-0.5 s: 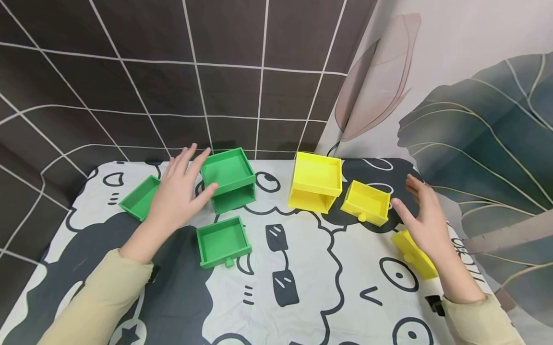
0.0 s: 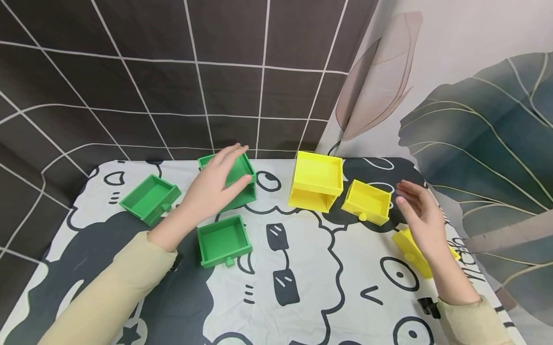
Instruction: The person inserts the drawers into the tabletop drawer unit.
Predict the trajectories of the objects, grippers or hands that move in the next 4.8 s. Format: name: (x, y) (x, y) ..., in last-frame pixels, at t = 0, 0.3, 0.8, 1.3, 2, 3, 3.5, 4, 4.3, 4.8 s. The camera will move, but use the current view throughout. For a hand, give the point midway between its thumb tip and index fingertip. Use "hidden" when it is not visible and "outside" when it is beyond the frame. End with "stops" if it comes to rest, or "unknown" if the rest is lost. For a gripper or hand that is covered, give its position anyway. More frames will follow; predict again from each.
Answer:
left hand: (252, 161) (273, 163) (293, 160) (300, 158) (300, 161) (306, 163) (303, 164) stops
right hand: (406, 188) (403, 192) (391, 202) (379, 212) (369, 221) (372, 213) (373, 213) (374, 212) (375, 214) (376, 223)

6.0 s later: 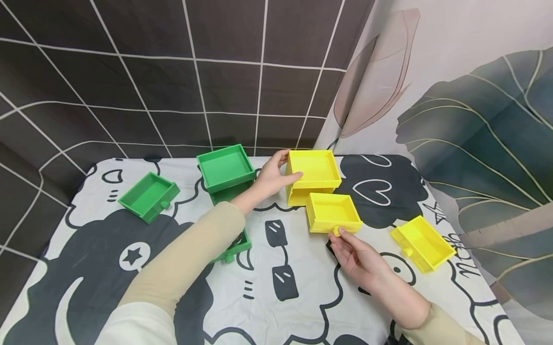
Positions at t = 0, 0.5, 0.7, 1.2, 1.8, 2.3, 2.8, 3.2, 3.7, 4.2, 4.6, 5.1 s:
yellow drawer with knob: (334, 213) (319, 211) (318, 209) (318, 205) (317, 203) (316, 199) (314, 194) (313, 189) stops
right hand: (344, 230) (329, 228) (327, 226) (325, 223) (324, 220) (322, 214) (320, 201) (319, 192) (322, 197) (343, 209) (362, 222) (383, 235)

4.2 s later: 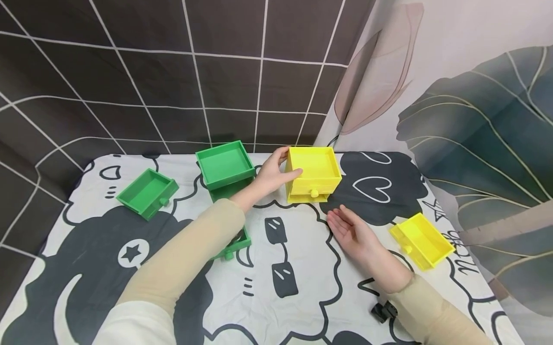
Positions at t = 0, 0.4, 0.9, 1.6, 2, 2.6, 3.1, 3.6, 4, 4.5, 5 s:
yellow drawer with knob: (422, 241) (422, 241) (422, 241) (422, 241) (422, 241) (422, 240) (423, 241) (419, 237) (408, 230) (390, 224) (371, 222)
right hand: (343, 206) (362, 219) (383, 232) (399, 244) (407, 248) (412, 245) (417, 243) (416, 243) (405, 240) (388, 236) (371, 236)

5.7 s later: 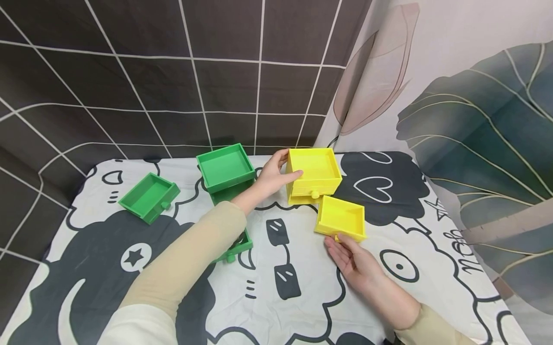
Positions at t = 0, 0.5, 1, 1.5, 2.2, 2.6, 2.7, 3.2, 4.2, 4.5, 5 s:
yellow drawer with knob: (340, 218) (324, 219) (315, 217) (313, 213) (313, 208) (312, 205) (313, 206) (313, 205) (311, 198) stops
right hand: (341, 236) (324, 238) (316, 234) (316, 229) (315, 221) (315, 217) (315, 216) (315, 217) (314, 200) (314, 201) (322, 202)

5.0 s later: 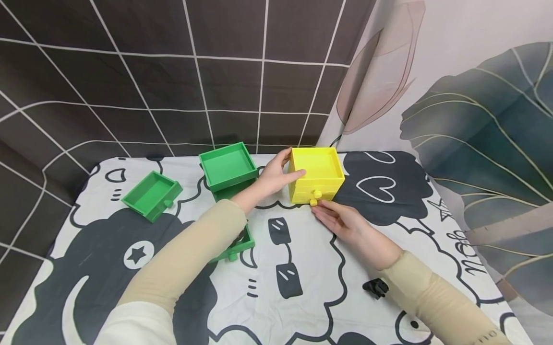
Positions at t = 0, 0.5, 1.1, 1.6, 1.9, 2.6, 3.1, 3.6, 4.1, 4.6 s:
green drawer with knob: (239, 242) (239, 242) (239, 242) (239, 242) (239, 242) (239, 242) (239, 242) (239, 242) (239, 242) (222, 234)
left hand: (302, 159) (297, 165) (279, 179) (253, 201) (241, 217) (249, 250) (248, 269) (242, 263) (241, 255) (242, 255)
right hand: (325, 202) (331, 200) (323, 190) (304, 181) (290, 172) (262, 156) (256, 153) (249, 149) stops

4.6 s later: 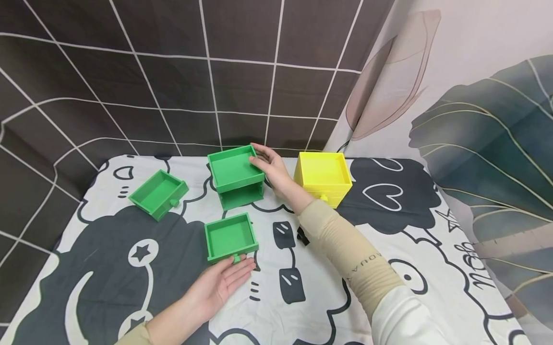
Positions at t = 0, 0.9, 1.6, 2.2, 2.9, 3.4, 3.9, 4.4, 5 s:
green drawer with knob: (231, 237) (229, 236) (233, 226) (238, 212) (237, 205) (238, 197) (238, 191) stops
left hand: (245, 257) (240, 255) (242, 245) (244, 231) (245, 220) (246, 206) (244, 196) (238, 205) (213, 211)

